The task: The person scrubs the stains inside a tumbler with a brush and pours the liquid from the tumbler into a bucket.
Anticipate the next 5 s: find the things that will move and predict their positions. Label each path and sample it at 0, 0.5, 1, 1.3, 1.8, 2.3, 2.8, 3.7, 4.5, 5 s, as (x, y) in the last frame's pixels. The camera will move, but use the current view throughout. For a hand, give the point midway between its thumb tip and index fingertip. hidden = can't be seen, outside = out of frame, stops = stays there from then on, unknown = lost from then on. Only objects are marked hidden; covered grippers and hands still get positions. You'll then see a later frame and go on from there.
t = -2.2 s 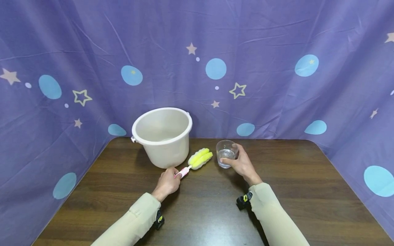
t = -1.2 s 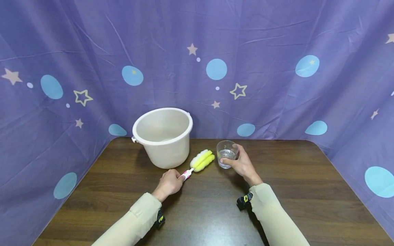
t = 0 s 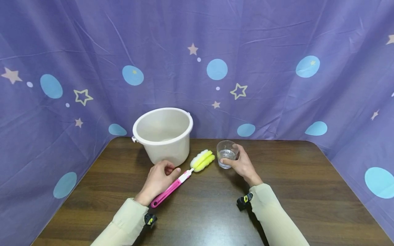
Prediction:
left hand: (173, 170) (163, 160) (148, 152) (143, 150) (141, 145) (141, 142) stops

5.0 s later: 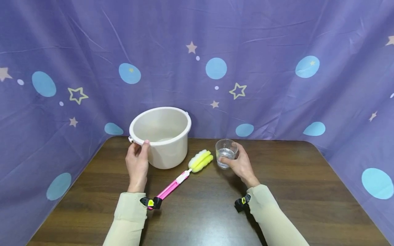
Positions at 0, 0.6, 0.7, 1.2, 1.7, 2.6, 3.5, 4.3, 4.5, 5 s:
clear glass tumbler: (225, 153) (226, 147) (225, 145) (220, 135) (212, 128) (204, 122) (199, 116) stops
right hand: (222, 151) (221, 144) (221, 142) (215, 132) (207, 125) (197, 121) (192, 115) (191, 115) stops

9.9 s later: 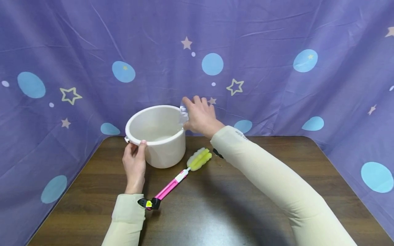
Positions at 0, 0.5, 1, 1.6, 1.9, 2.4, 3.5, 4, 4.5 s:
clear glass tumbler: (187, 113) (186, 113) (184, 113) (182, 114) (181, 114) (180, 115) (188, 113) (198, 115) (204, 121)
right hand: (179, 114) (178, 114) (176, 113) (174, 115) (174, 115) (172, 116) (182, 113) (192, 115) (200, 121)

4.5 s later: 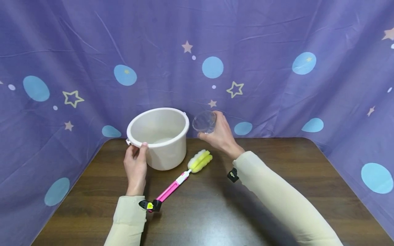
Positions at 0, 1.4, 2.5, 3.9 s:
clear glass tumbler: (205, 123) (224, 137) (228, 148) hidden
right hand: (200, 124) (220, 133) (224, 144) unknown

